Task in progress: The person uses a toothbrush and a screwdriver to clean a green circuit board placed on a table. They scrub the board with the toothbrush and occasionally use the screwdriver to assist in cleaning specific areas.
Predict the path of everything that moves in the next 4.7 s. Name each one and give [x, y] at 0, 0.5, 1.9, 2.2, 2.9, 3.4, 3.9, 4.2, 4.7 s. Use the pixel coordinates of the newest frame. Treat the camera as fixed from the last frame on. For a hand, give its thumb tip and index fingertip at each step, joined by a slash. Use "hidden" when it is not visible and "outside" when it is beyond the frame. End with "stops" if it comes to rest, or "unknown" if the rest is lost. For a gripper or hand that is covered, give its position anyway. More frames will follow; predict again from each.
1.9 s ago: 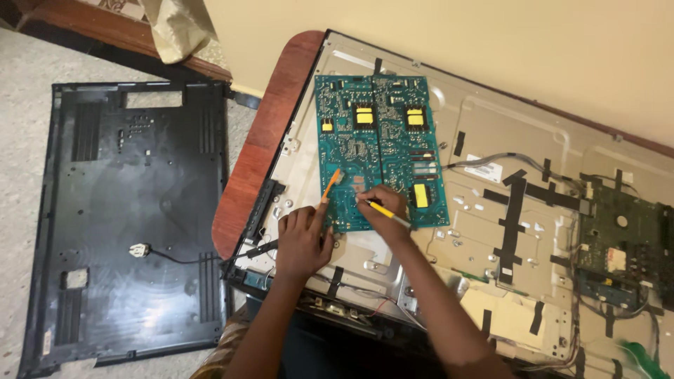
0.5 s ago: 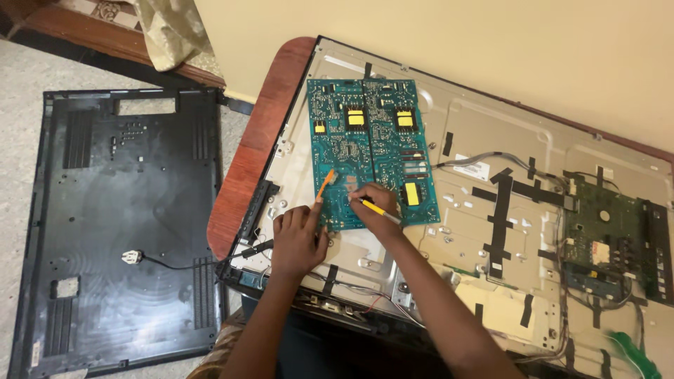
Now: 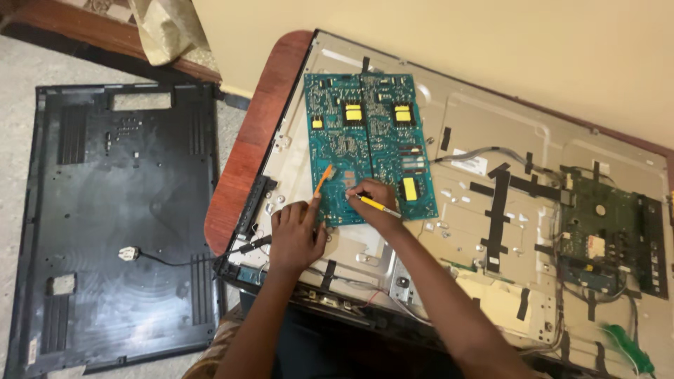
orange toothbrush: [319, 186] [321, 185] [335, 209] [321, 211] [314, 187] [318, 187] stops
yellow-handled screwdriver: [375, 204] [378, 201] [373, 201] [388, 207] [379, 213] [369, 217] stops
left hand: [324, 227]/[317, 195] [324, 226]/[317, 195] [336, 238]/[337, 235] [323, 233]/[321, 221] [319, 219]/[306, 195] [317, 218]/[310, 193] stops
right hand: [349, 198]/[352, 196] [349, 197]/[352, 195] [362, 183]/[364, 179] [369, 193]/[372, 187] [363, 203]/[366, 199] [356, 204]/[358, 201] stops

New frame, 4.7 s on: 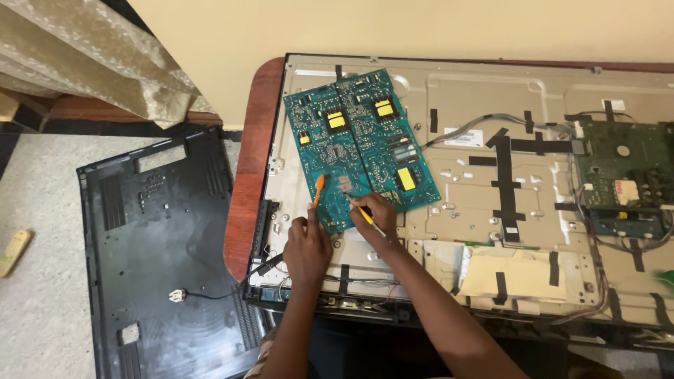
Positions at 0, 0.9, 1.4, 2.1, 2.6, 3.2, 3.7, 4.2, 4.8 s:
orange toothbrush: [316, 199] [318, 197] [319, 197] [316, 196] [317, 200] [320, 197] [319, 201] [319, 203] [327, 214]
yellow-handled screwdriver: [366, 217] [368, 217] [366, 224] [365, 213] [364, 213] [365, 213] [363, 215] [366, 214] [413, 263]
right hand: [354, 208]/[356, 204] [355, 209]/[357, 204] [353, 212]/[356, 209] [354, 209]/[356, 202] [354, 206]/[357, 200] [352, 209]/[355, 206] [350, 210]/[352, 205] [349, 212]/[352, 206] [391, 255]/[392, 251]

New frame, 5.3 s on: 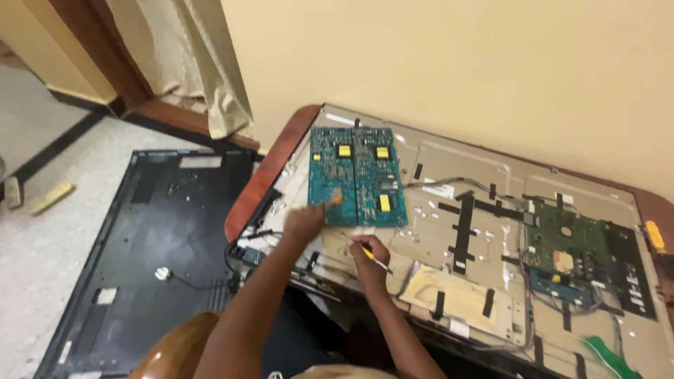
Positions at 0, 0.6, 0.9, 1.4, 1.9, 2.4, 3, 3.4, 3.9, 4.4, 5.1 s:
orange toothbrush: [324, 205] [319, 205] [321, 204] [306, 216] [299, 217] [293, 202] [295, 195] stops
yellow-handled screwdriver: [369, 253] [370, 262] [372, 262] [361, 257] [359, 192] [355, 189] [359, 195] [362, 194] [357, 194] stops
left hand: [322, 224]/[324, 216] [320, 216]/[316, 202] [321, 219]/[317, 206] [309, 233]/[297, 215] [302, 231]/[297, 229] [297, 220]/[284, 203] [297, 209]/[288, 196] stops
right hand: [353, 247]/[353, 243] [358, 254]/[360, 249] [363, 256]/[366, 249] [354, 252]/[352, 241] [353, 182]/[353, 194] [339, 187]/[339, 190] [345, 187]/[346, 193] stops

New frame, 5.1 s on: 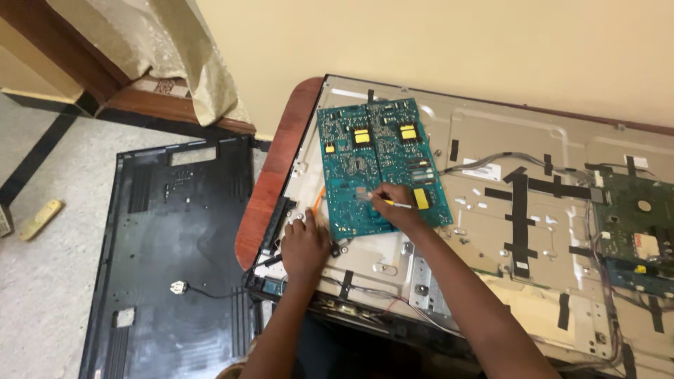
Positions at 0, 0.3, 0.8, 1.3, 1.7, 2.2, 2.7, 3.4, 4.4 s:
yellow-handled screwdriver: [389, 202] [389, 204] [383, 199] [387, 196] [381, 189] [388, 186] [390, 191] [388, 188] [412, 202]
left hand: [323, 226]/[309, 210] [323, 227]/[309, 210] [321, 224]/[306, 208] [321, 222]/[309, 207] [321, 226]/[308, 210] [320, 224]/[308, 209] [320, 224]/[308, 208] [322, 224]/[308, 207] [313, 215]/[307, 199]
right hand: [372, 197]/[374, 200] [372, 199]/[376, 202] [369, 198]/[372, 200] [371, 197]/[374, 197] [367, 194]/[367, 190] [372, 196]/[375, 193] [370, 194]/[374, 193] [371, 194]/[372, 191] [389, 190]/[391, 191]

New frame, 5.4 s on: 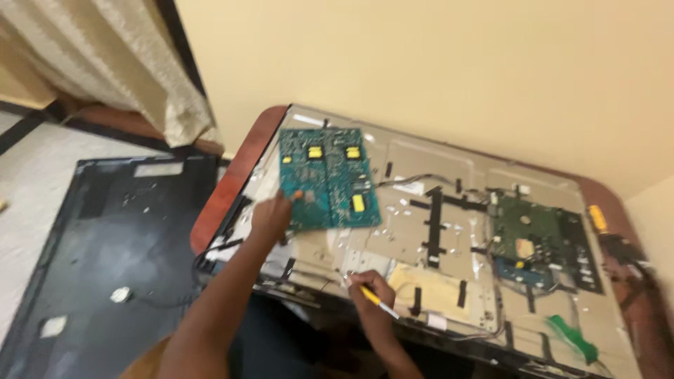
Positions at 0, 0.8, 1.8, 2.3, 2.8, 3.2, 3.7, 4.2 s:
orange toothbrush: [288, 202] [284, 204] [296, 216] [282, 206] stops
yellow-handled screwdriver: [371, 296] [366, 293] [333, 240] [328, 220] [326, 219] stops
left hand: [287, 206]/[285, 207] [280, 217]/[281, 216] [289, 226]/[290, 219] [279, 233]/[273, 213] [280, 223]/[274, 212] stops
right hand: [353, 279]/[356, 279] [345, 280]/[348, 279] [324, 237]/[325, 230] [322, 214]/[321, 211] stops

